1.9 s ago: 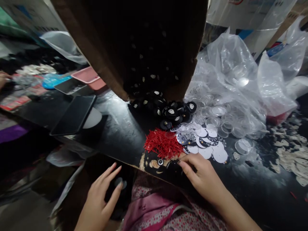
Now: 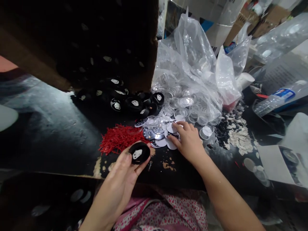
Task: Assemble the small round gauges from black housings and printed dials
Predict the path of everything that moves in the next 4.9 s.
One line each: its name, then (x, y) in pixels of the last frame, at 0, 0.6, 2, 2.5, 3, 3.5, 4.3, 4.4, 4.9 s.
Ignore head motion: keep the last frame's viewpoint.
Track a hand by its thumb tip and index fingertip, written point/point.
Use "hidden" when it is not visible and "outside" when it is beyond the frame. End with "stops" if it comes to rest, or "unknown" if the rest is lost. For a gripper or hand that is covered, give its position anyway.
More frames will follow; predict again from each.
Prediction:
black round gauge housing: (139, 153) (137, 151) (116, 161) (124, 158) (131, 152) (140, 158) (145, 159) (146, 155) (142, 154)
printed black dial: hidden (162, 149) (121, 160) (128, 157) (134, 150) (145, 159) (147, 159) (149, 155) (145, 154)
red gauge needle: hidden hidden hidden hidden (142, 162) (147, 162) (146, 157) (146, 157) (146, 154)
left hand: (131, 149)/(142, 144) (131, 149)/(144, 141) (120, 160)/(124, 149) (127, 159)/(132, 149) (133, 154)/(133, 142) (146, 162)/(146, 154) (143, 159)/(148, 153) (143, 158)/(148, 151) (138, 154)/(143, 144)
right hand: (170, 136)/(173, 125) (166, 149)/(163, 146) (146, 147)/(149, 147) (147, 156)/(149, 155) (148, 160)/(147, 164) (152, 162)/(152, 169) (152, 158)/(151, 162) (154, 157)/(152, 160) (155, 124)/(154, 122)

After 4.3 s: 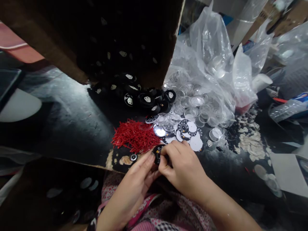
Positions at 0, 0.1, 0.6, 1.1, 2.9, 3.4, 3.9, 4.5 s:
black round gauge housing: (159, 155) (160, 151) (156, 149) (156, 152) (92, 191) (82, 194) (67, 198) (119, 230)
printed black dial: (159, 155) (161, 151) (157, 149) (157, 152) hidden hidden (67, 197) hidden
clear plastic lens: hidden hidden hidden (157, 151) hidden hidden (67, 197) hidden
left hand: (156, 155)/(160, 149) (156, 153)/(160, 147) (150, 149)/(155, 140) (149, 148)/(159, 143) (93, 193)/(98, 181) unknown
right hand: (165, 154)/(163, 158) (165, 153)/(164, 156) (167, 121)/(165, 119) (168, 147)/(160, 139) (165, 121)/(165, 122) (231, 142)/(227, 142) (207, 174)/(202, 166) outside/(142, 224)

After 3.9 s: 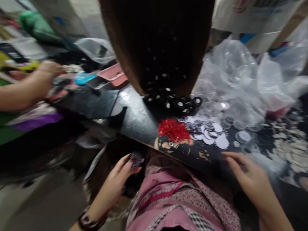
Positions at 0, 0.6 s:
black round gauge housing: (136, 160) (172, 168)
left hand: (131, 161)/(136, 155) (165, 164)/(176, 160)
right hand: (227, 159)/(223, 155) (174, 179)/(182, 171)

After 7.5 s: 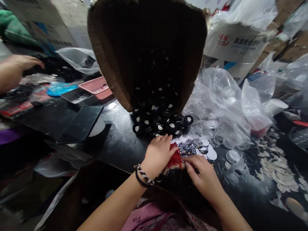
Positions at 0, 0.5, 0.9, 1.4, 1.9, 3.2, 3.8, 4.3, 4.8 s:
black round gauge housing: hidden hidden hidden hidden hidden (175, 172) (168, 168) (172, 166) (177, 167)
printed black dial: hidden hidden hidden hidden hidden hidden (194, 149) (187, 160) (179, 169)
shiny printed dial: hidden (187, 157) (190, 154) (189, 160) (193, 148) hidden hidden hidden hidden
left hand: (176, 146)/(173, 138) (166, 139)/(169, 137) (186, 148)/(186, 147) (184, 161)/(187, 154) (164, 159)/(158, 143) (174, 176)/(175, 164) (160, 162)/(168, 161) (167, 163)/(172, 159) (174, 170)/(176, 160)
right hand: (188, 162)/(182, 160) (194, 161)/(188, 159) (196, 156)/(195, 153) (197, 161)/(194, 159) (201, 146)/(197, 141) (181, 174)/(181, 173) (201, 146)/(198, 148) (189, 159)/(185, 156) (183, 164)/(187, 167)

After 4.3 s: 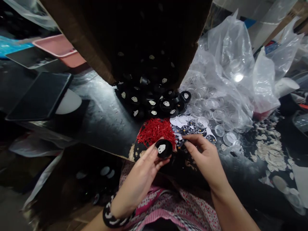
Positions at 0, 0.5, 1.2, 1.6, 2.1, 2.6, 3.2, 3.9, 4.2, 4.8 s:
black round gauge housing: (163, 149) (169, 151) (165, 167) (159, 151) (154, 145) (168, 150) (170, 150) (174, 150) (172, 146) (177, 156)
printed black dial: (181, 143) (171, 152) (166, 170) (159, 151) (154, 145) (170, 151) (171, 150) (175, 150) (173, 146) hidden
clear plastic lens: hidden hidden hidden hidden hidden hidden hidden hidden (184, 144) (178, 156)
left hand: (157, 147)/(164, 141) (166, 154)/(169, 142) (165, 170)/(167, 158) (159, 149)/(161, 142) (158, 147)/(158, 136) (170, 155)/(170, 147) (169, 155)/(169, 144) (169, 149)/(172, 141) (164, 141)/(173, 139) (182, 158)/(182, 145)
right hand: (184, 143)/(179, 139) (176, 148)/(181, 150) (177, 164)/(174, 158) (176, 146)/(177, 149) (175, 152)/(175, 155) (176, 155)/(176, 160) (176, 154)/(173, 155) (203, 128)/(203, 127) (190, 148)/(187, 143) (182, 144)/(181, 150)

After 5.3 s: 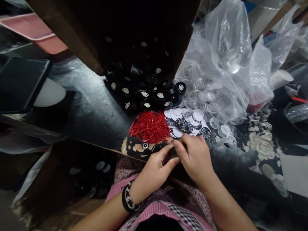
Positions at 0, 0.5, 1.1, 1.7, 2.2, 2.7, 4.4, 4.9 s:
black round gauge housing: (172, 154) (165, 148) (155, 159) (141, 170) (144, 178) (127, 187) hidden hidden
left hand: (179, 157)/(183, 144) (163, 148)/(169, 137) (145, 146)/(158, 149) (130, 150)/(146, 160) (135, 159)/(145, 174) (117, 165)/(126, 179) unknown
right hand: (174, 139)/(180, 150) (168, 153)/(172, 146) (152, 167)/(165, 170) (134, 179)/(150, 178) (137, 189)/(152, 186) (120, 198)/(136, 195) unknown

